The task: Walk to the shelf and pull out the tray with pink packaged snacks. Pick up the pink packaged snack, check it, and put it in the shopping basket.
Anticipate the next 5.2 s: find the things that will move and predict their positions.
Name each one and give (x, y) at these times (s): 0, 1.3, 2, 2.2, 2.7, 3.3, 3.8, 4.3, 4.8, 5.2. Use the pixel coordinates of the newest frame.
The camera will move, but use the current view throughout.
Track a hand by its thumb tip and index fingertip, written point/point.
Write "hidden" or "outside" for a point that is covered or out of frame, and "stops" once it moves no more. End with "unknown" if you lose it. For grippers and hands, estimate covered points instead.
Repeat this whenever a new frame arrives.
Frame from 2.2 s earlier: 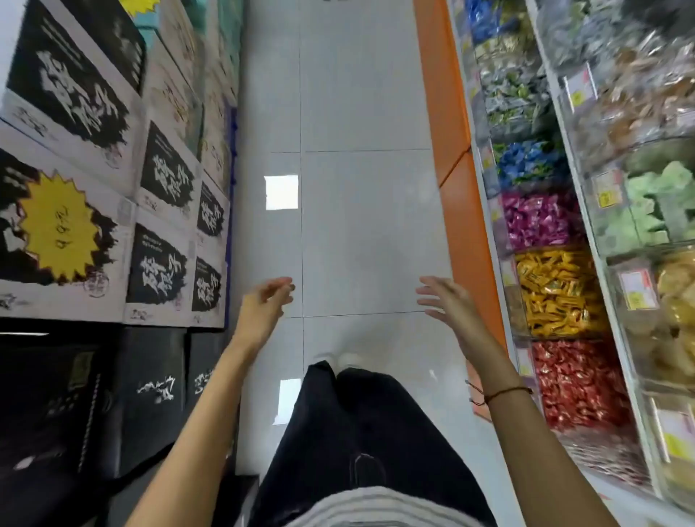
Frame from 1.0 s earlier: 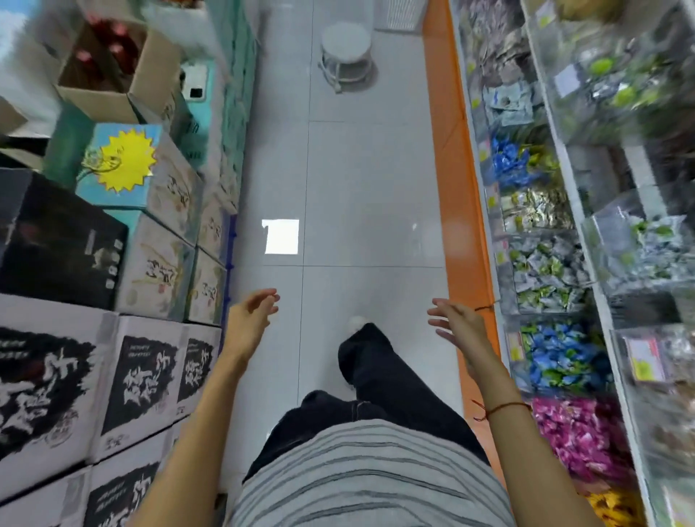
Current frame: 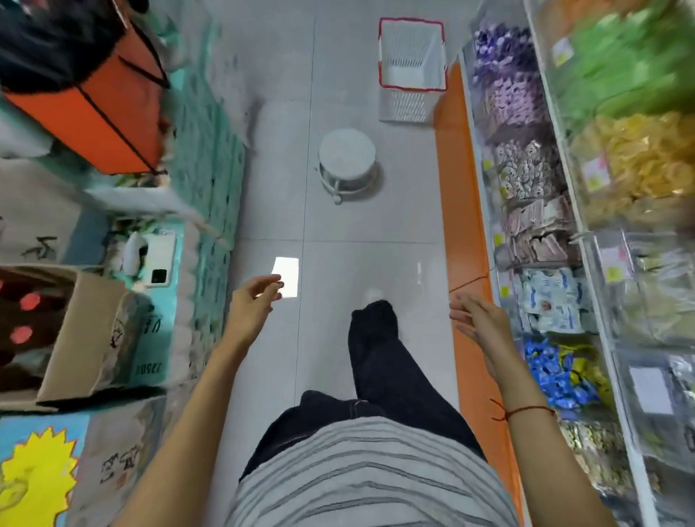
clear plastic tray of pink snacks: (516, 101) (516, 101) (516, 101) (507, 99) (510, 101) (506, 102) (501, 96) (493, 102) (492, 103) (487, 91)
left hand: (276, 283)/(281, 276) outside (497, 59)/(493, 57) (499, 81)/(502, 82) (496, 82)/(505, 83) (505, 76)/(499, 80) (512, 60)/(504, 67) (495, 72)/(507, 69) (493, 71)/(507, 66) (488, 65)/(501, 66)
right hand: (461, 297)/(452, 295) (519, 51)/(513, 48) (499, 100)/(508, 115) (506, 119)/(521, 127) (513, 122)/(518, 130) (515, 120)/(513, 128) (515, 112)/(507, 112) (504, 114)/(518, 110) (504, 110)/(517, 111) (529, 87)/(534, 90)

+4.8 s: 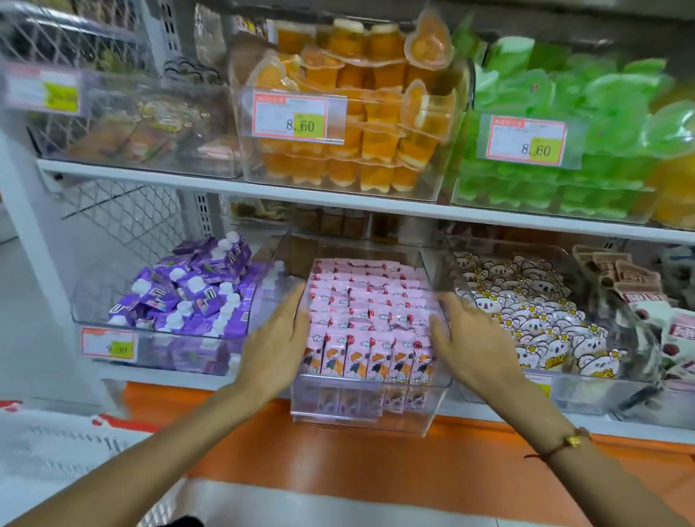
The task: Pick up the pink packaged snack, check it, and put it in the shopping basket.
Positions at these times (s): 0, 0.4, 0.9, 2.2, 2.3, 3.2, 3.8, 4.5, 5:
pink cartoon snack packet: hidden hidden (328, 255) (347, 355) (344, 353) (333, 341) (339, 347) (314, 319) (307, 287)
left hand: (307, 304)/(309, 276) (303, 306)/(311, 284) (308, 324)/(308, 303) (346, 377)/(341, 345) (347, 375)/(333, 338) (350, 363)/(342, 310) (340, 352)/(338, 322) (322, 327)/(313, 300) (322, 300)/(299, 262)
right hand: (435, 312)/(439, 291) (339, 268)/(336, 266) (328, 244)/(327, 246) (379, 314)/(372, 317) (383, 317)/(376, 318) (339, 330)/(356, 305) (349, 334)/(350, 304) (333, 356)/(328, 320) (316, 299)/(317, 275)

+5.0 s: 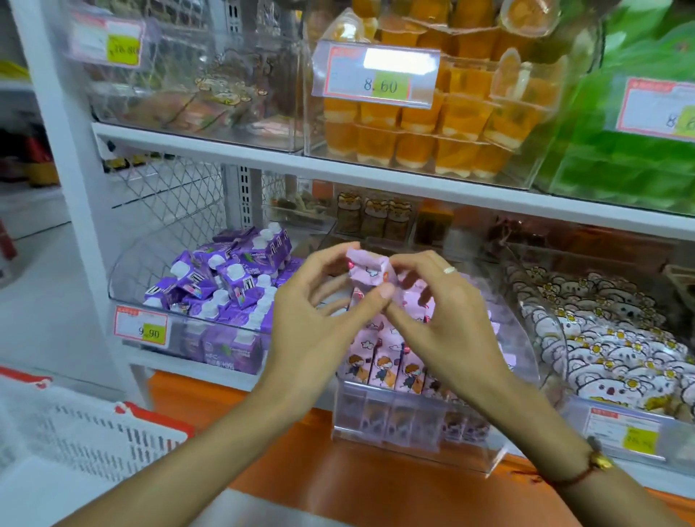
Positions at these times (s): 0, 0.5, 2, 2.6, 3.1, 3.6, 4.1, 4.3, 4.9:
pink cartoon snack packet: (370, 277) (388, 239) hidden hidden hidden hidden hidden hidden hidden
pink cartoon snack packet: hidden hidden (382, 253) (412, 279) (385, 278) (389, 274) (393, 267) (377, 273) (367, 276)
left hand: (391, 293)/(363, 247) (352, 307)/(360, 291) (356, 312)/(355, 304) (413, 302)/(410, 260) (375, 294)/(377, 271) (389, 286)/(394, 277) (380, 302)/(390, 265) (370, 299)/(380, 267) (367, 273)/(328, 220)
right hand: (379, 293)/(381, 265) (389, 241)/(402, 218) (388, 232)/(391, 235) (455, 253)/(451, 254) (399, 278)/(393, 255) (402, 282)/(399, 269) (396, 288)/(400, 251) (382, 299)/(391, 262) (389, 301)/(387, 276)

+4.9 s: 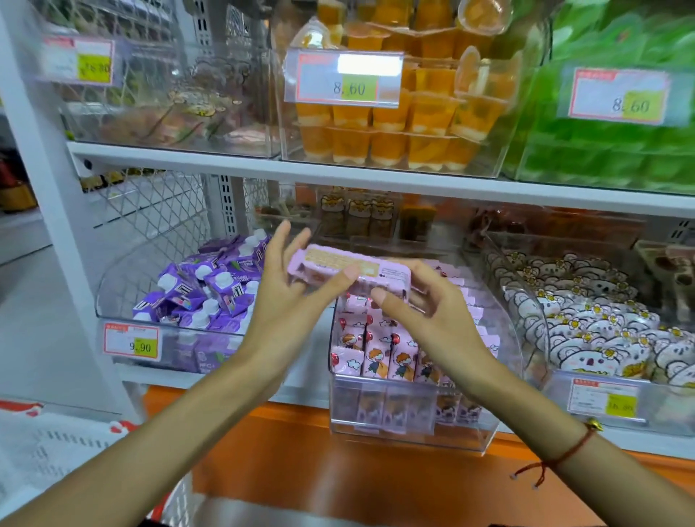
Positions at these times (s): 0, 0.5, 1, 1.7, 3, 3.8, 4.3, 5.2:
pink cartoon snack packet: (351, 272) (363, 245) (362, 252) (335, 225) hidden hidden hidden hidden
pink cartoon snack packet: hidden hidden hidden hidden hidden (345, 274) (385, 293) (392, 283)
left hand: (350, 268)/(309, 220) (357, 257)/(354, 224) (358, 253)/(364, 230) (335, 238)/(335, 210) (357, 274)/(356, 278) (319, 233)/(322, 228) (360, 303)/(367, 283) (395, 295)/(391, 268)
right hand: (374, 294)/(371, 270) (395, 284)/(402, 273) (395, 311)/(393, 285) (370, 263)/(362, 261) (389, 319)/(380, 299) (394, 271)/(381, 264) (377, 295)/(372, 287) (405, 285)/(400, 267)

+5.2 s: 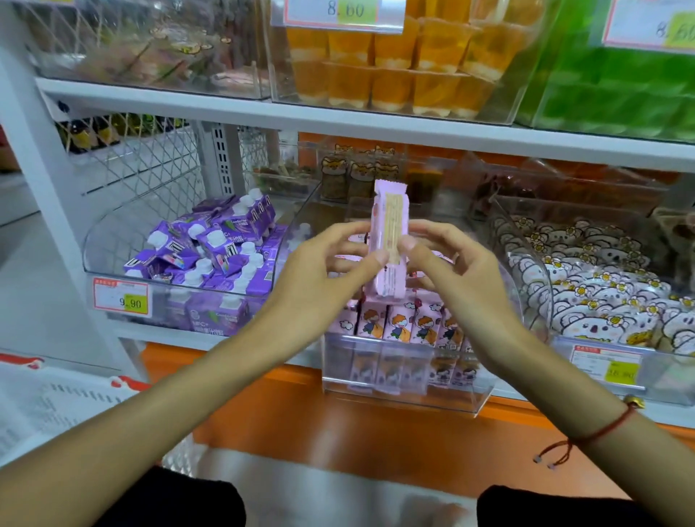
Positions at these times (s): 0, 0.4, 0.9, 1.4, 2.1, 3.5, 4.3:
pink cartoon snack packet: (389, 239) (388, 242) (377, 231) (374, 224) (345, 191) hidden hidden
left hand: (391, 251)/(389, 222) (380, 258)/(379, 226) (371, 258)/(380, 219) (361, 231)/(327, 173) (340, 198)/(328, 181) (339, 284)/(344, 254) (337, 283)/(337, 253)
right hand: (402, 241)/(399, 223) (394, 247)/(399, 213) (383, 260)/(393, 204) (399, 238)/(386, 230) (396, 280)/(410, 230) (358, 236)/(364, 244) (367, 203)/(363, 205)

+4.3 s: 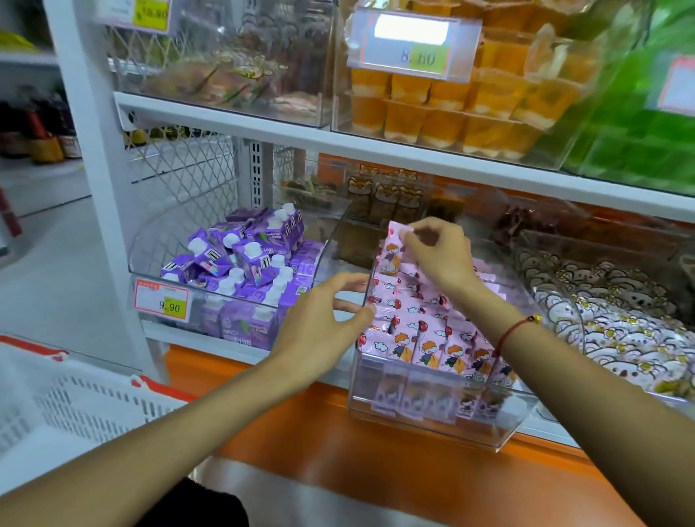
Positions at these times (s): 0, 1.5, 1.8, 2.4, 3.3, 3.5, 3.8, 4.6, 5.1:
pink cartoon snack packet: (393, 250) (463, 268) (449, 274) (444, 294) (410, 249) (428, 251) (412, 253) (396, 245) hidden
left hand: (376, 307)/(378, 277) (451, 307)/(446, 274) (446, 307)/(440, 264) (435, 287)/(453, 292) (428, 266)/(389, 230) (411, 262)/(401, 212) (417, 269)/(421, 229) (374, 295)/(384, 268) (375, 294)/(364, 260)
right hand: (404, 230)/(400, 231) (464, 271)/(463, 249) (448, 278)/(456, 258) (456, 271)/(449, 269) (433, 291)/(434, 256) (458, 265)/(440, 260) (425, 278)/(430, 225) (389, 252)/(401, 226) (398, 270)/(392, 253)

